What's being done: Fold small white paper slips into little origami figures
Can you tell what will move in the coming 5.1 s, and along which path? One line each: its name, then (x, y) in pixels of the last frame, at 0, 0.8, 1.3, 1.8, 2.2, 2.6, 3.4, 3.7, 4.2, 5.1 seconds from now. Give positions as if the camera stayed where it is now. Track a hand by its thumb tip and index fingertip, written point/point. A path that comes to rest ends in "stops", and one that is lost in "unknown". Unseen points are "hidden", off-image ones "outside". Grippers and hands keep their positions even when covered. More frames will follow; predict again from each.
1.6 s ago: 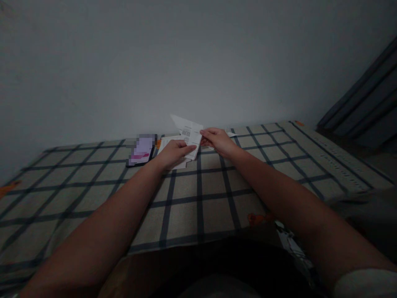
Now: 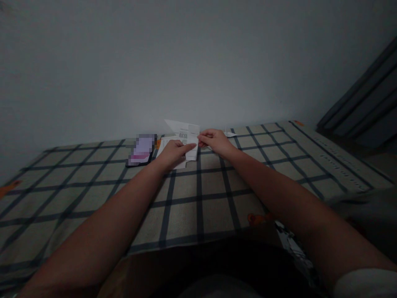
folded white printed paper slip: (187, 136) (184, 134) (181, 133) (179, 132) (175, 129) (177, 131) (186, 138) (189, 141) (183, 135) (183, 134)
left hand: (195, 145)/(195, 148) (194, 142)/(192, 142) (192, 140)/(191, 139) (191, 138)/(190, 140) (186, 133)/(186, 134) (188, 136)/(187, 135) (196, 147)/(196, 144) (197, 150)/(198, 146) (192, 141)/(192, 140) (192, 141)/(191, 141)
right hand: (197, 137)/(199, 139) (196, 139)/(196, 144) (195, 141)/(195, 146) (194, 142)/(195, 145) (194, 144)/(195, 149) (194, 146)/(195, 151) (196, 139)/(197, 141) (198, 135)/(200, 137) (196, 140)/(197, 145) (196, 144)/(196, 141)

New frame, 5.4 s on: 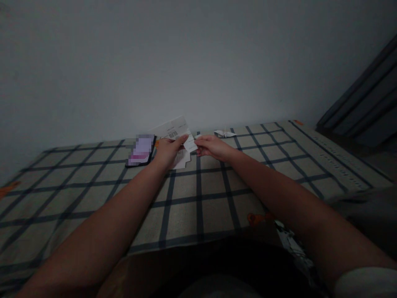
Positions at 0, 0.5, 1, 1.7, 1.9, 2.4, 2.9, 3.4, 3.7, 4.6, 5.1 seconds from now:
folded white printed paper slip: (178, 131) (173, 129) (192, 154) (194, 145) (194, 145) (191, 156) (191, 159) (191, 163) (190, 162) (193, 166) (193, 166)
left hand: (189, 137)/(189, 136) (184, 133)/(183, 133) (197, 145)/(196, 135) (193, 141)/(191, 135) (190, 139)/(185, 129) (192, 141)/(189, 131) stops
right hand: (195, 143)/(194, 145) (198, 148)/(194, 144) (197, 137)/(196, 134) (198, 134)/(199, 135) (197, 137)/(201, 141) (193, 143)/(199, 148) (197, 139)/(194, 137) (195, 141)/(195, 143) (195, 142)/(194, 144) stops

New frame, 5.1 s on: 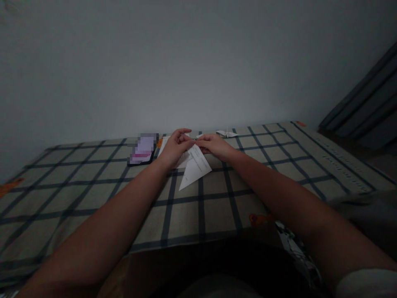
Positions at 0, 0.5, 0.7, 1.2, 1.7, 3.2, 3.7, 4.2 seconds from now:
folded white printed paper slip: (195, 166) (193, 159) (195, 157) (191, 149) (183, 142) (190, 156) (191, 158) (194, 163)
left hand: (195, 142)/(191, 133) (191, 138)/(182, 127) (188, 135)/(177, 126) (194, 140)/(185, 127) (181, 130)/(167, 123) (194, 140)/(189, 126) (196, 141)/(196, 135) (195, 143)/(193, 144)

